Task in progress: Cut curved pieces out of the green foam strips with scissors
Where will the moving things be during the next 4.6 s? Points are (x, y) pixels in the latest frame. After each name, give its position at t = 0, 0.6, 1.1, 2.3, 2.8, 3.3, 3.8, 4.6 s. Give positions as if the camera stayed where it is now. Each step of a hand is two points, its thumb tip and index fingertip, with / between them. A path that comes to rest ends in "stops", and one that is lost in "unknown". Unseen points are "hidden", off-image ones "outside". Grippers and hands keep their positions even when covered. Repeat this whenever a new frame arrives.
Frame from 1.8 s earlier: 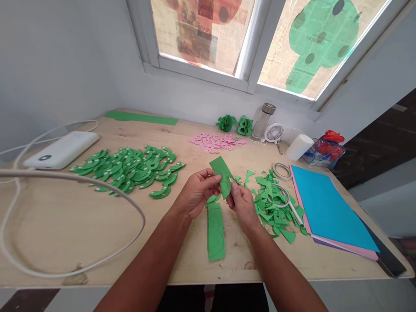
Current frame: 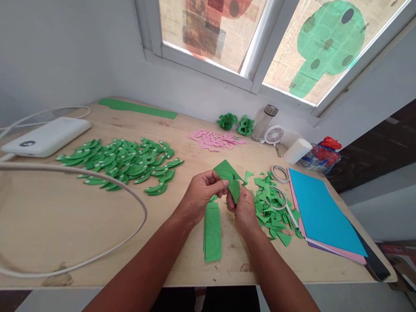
green foam piece: (229, 178) (229, 178) (230, 178) (228, 182) (227, 182) (225, 183) stops
small dark scissors: hidden hidden hidden (236, 185) (233, 184) (230, 184) (227, 190) (230, 190)
left hand: (231, 183)/(225, 188) (231, 182)/(225, 189) (232, 184)/(226, 189) (230, 179)/(227, 184) (230, 181)/(226, 185) (229, 178)/(220, 183) stops
right hand: (238, 180)/(226, 196) (237, 181)/(226, 197) (238, 181)/(226, 197) (234, 182)/(228, 199) stops

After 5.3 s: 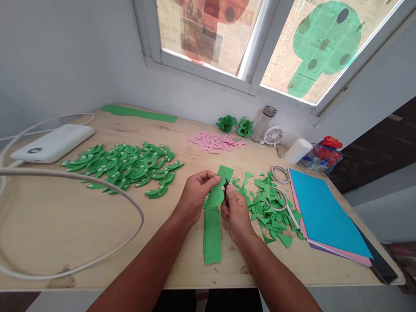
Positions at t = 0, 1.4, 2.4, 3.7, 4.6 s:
green foam piece: (220, 186) (220, 190) (219, 194) (217, 197) (215, 201)

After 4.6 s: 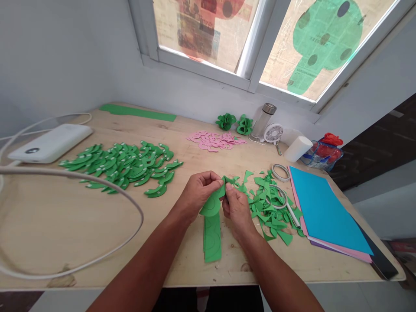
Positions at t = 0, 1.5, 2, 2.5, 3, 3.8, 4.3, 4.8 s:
green foam piece: (214, 199) (215, 182) (219, 174) (214, 169) (216, 171) stops
small dark scissors: (226, 190) (235, 187) (243, 180) (229, 196) (229, 196) (230, 194) stops
left hand: (228, 182)/(221, 187) (215, 169)/(208, 172) (226, 177)/(221, 181) (220, 172)/(217, 176) (223, 175)/(218, 177) stops
right hand: (228, 182)/(222, 200) (222, 188)/(227, 192) (237, 179)/(234, 186) (229, 182)/(220, 192) stops

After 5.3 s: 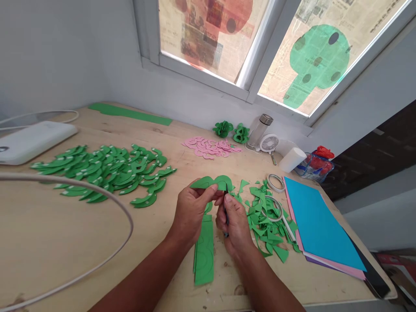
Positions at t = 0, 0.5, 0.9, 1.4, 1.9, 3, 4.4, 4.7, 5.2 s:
small dark scissors: (226, 204) (226, 202) (226, 197) (224, 195) (221, 199) stops
left hand: (221, 186)/(217, 187) (221, 186)/(218, 189) (221, 185)/(219, 189) (223, 189)/(219, 195) (225, 190)/(221, 203) (223, 188)/(218, 191) (220, 188)/(210, 194) stops
right hand: (226, 194)/(217, 206) (226, 194)/(218, 206) (227, 193)/(219, 208) (225, 195)/(217, 209) (225, 195)/(217, 209) (224, 196)/(216, 212) (222, 197)/(214, 213) stops

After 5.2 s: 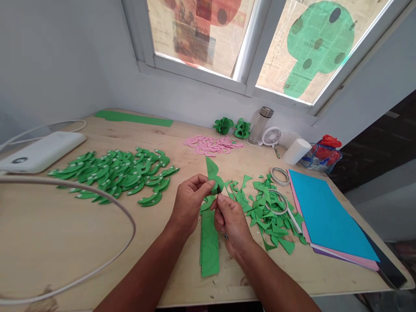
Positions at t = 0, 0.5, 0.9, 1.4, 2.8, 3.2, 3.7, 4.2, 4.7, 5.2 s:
green foam piece: (214, 175) (216, 176) (216, 176) (217, 176) (220, 178) (220, 178) (222, 178) (222, 179) stops

